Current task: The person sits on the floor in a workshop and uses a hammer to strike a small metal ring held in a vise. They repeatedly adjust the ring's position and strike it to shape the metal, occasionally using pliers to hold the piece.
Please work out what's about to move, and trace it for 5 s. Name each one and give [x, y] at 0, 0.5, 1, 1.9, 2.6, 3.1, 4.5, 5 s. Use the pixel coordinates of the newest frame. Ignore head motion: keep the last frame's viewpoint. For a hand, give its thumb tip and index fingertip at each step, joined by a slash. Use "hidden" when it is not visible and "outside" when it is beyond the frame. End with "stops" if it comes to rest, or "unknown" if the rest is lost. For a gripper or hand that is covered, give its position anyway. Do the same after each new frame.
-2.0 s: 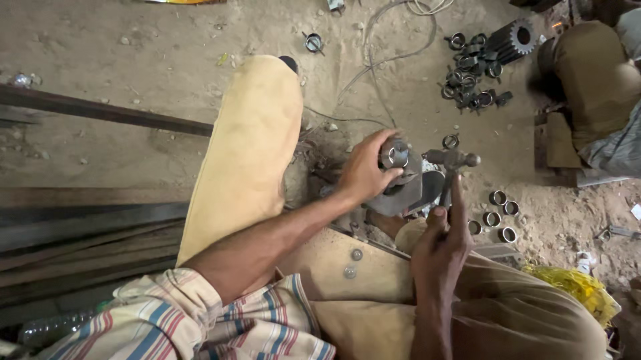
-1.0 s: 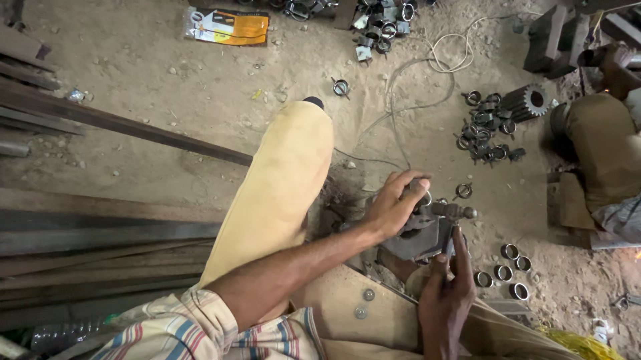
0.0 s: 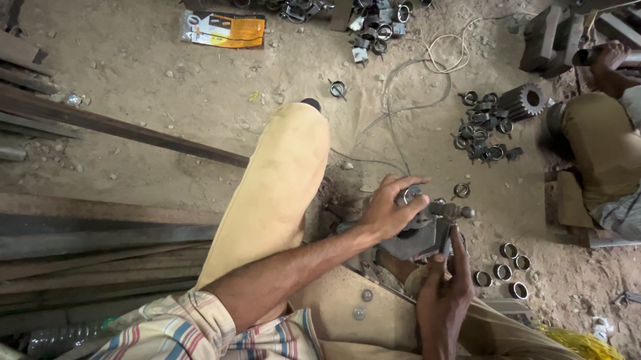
ball-peen hammer: [448, 229] [442, 227] [442, 215] [454, 217] [454, 231] [457, 234] [440, 218] [460, 219]
left hand: [424, 202]/[425, 182] [416, 197]/[412, 184] [409, 212]/[415, 187] [408, 209]/[410, 182] [427, 194]/[422, 181] [430, 206]/[392, 161] [411, 212]/[412, 176] [410, 213]/[412, 179]
right hand: [440, 257]/[457, 233] [436, 257]/[453, 231] [436, 252]/[449, 218] [446, 252]/[458, 223] [443, 256]/[470, 235] [440, 258]/[461, 237] [434, 252]/[448, 220] [448, 249]/[467, 221]

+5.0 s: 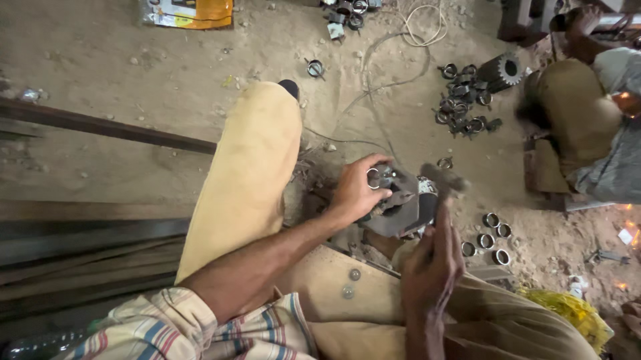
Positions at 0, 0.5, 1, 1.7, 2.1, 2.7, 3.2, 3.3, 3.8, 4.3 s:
ball-peen hammer: [442, 196] [449, 204] [429, 196] [441, 198] [433, 194] [416, 186] [420, 188] [449, 200] [441, 197] [412, 189]
right hand: [431, 228]/[449, 198] [434, 239]/[453, 210] [420, 234]/[430, 201] [430, 237]/[449, 202] [426, 235]/[441, 199] [411, 231]/[419, 198] [422, 233]/[430, 197] [438, 239]/[456, 207] [430, 238]/[447, 204] [411, 230]/[419, 198]

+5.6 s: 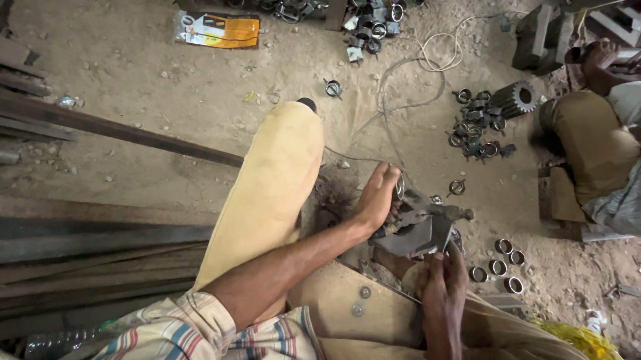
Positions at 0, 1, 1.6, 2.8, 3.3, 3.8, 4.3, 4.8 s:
ball-peen hammer: [447, 229] [461, 217] [423, 217] [477, 249] [453, 231] [441, 229] [439, 226] [430, 224]
metal ring with cross pin: [399, 187] [395, 185] [392, 192] [392, 190] [396, 192] [401, 193] [401, 202] [403, 212]
left hand: [394, 169]/[401, 174] [405, 201]/[400, 171] [405, 209]/[403, 179] [402, 209]/[402, 180] [405, 207]/[399, 172] [417, 209]/[407, 177] [407, 183]/[402, 189] [407, 188]/[410, 202]
right hand: [436, 254]/[438, 239] [446, 255]/[458, 235] [417, 250]/[421, 252] [449, 262]/[457, 255] [438, 252]/[436, 253] [430, 252]/[421, 257] [429, 251]/[419, 250] [425, 252]/[413, 252]

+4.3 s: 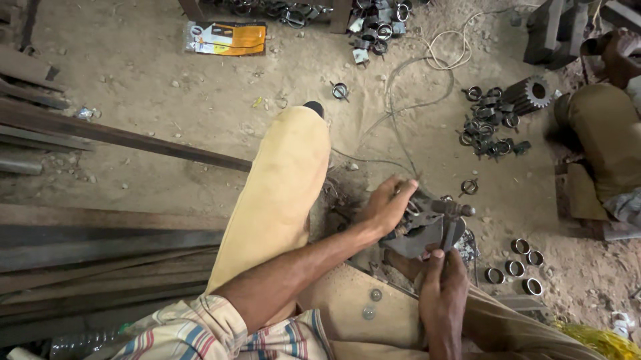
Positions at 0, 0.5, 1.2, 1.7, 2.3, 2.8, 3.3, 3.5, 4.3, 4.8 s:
ball-peen hammer: [449, 226] [439, 224] [415, 225] [420, 229] [424, 224] [427, 225] [425, 227] [427, 227] [415, 234] [408, 245]
metal ring with cross pin: [409, 203] [411, 213] [405, 198] [407, 200] [409, 190] [409, 189] [408, 192] [410, 194] [411, 203] [409, 208]
left hand: [414, 184]/[410, 189] [414, 189]/[418, 202] [411, 187]/[411, 191] [418, 189]/[414, 187] [421, 182]/[416, 182] [421, 180]/[416, 180] [418, 183]/[416, 183] [421, 188]/[418, 185] [422, 197]/[419, 202] [422, 200]/[410, 204]
right hand: [439, 251]/[429, 251] [435, 252]/[423, 252] [418, 252]/[423, 245] [417, 254]/[425, 247] [427, 254]/[432, 247] [428, 256]/[430, 249] [429, 257]/[436, 245] [432, 255]/[434, 247] [424, 257]/[427, 254] [413, 267]/[420, 260]

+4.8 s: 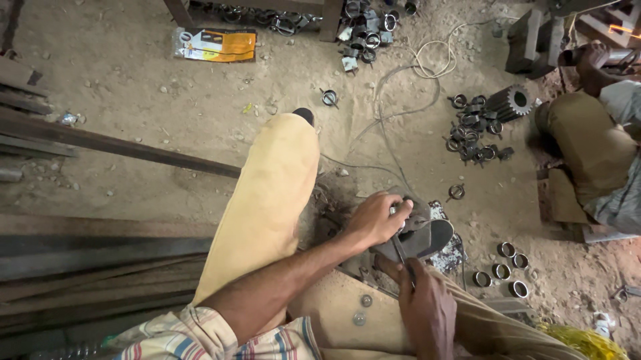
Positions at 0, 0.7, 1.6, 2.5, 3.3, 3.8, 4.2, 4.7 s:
ball-peen hammer: [399, 248] [396, 246] [415, 245] [432, 236] [435, 236] stops
metal ring with cross pin: [399, 211] [401, 211] [398, 205] [389, 196] [395, 196] [392, 195] [392, 194] [371, 192]
left hand: [411, 203]/[400, 208] [412, 208]/[401, 208] [408, 198]/[401, 197] [405, 203]/[395, 193] [400, 206]/[394, 189] [403, 214]/[388, 186] [392, 201]/[390, 186] [386, 200]/[376, 181]
right hand: [403, 269]/[410, 262] [401, 269]/[406, 260] [412, 265]/[419, 260] [426, 263]/[433, 254] [427, 261]/[436, 255] stops

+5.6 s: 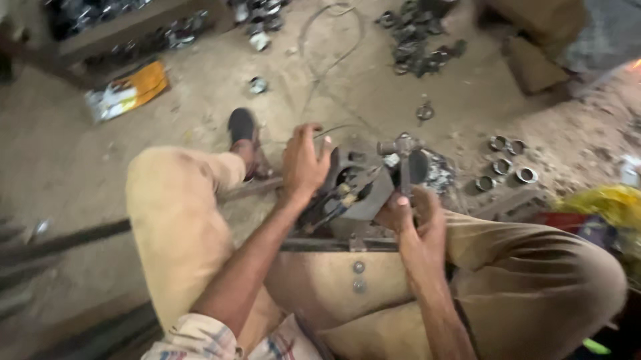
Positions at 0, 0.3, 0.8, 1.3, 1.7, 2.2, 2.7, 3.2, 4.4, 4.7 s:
ball-peen hammer: [405, 172] [427, 214] [423, 197] [412, 126] [417, 71] [397, 77] [377, 84] [376, 92] [412, 101] [411, 105]
metal ring with cross pin: [401, 67] [401, 67] [401, 67] [401, 67] [401, 67] [383, 70] [371, 78] [378, 92] [387, 118] [381, 124]
left hand: [325, 141]/[314, 130] [368, 154]/[356, 152] [365, 158]/[359, 153] [367, 170]/[365, 152] [365, 184]/[364, 160] [360, 190]/[362, 165] [365, 181]/[365, 160] [367, 177]/[367, 156] [354, 184]/[354, 165] [363, 180]/[364, 163]
right hand: [402, 200]/[406, 189] [431, 204]/[435, 196] [421, 197]/[425, 186] [405, 125]/[404, 127] [414, 79]/[412, 77] [395, 82]/[389, 89] [379, 94]/[376, 101] [376, 110]/[377, 109] [391, 114]/[400, 115] [388, 118]/[403, 122]

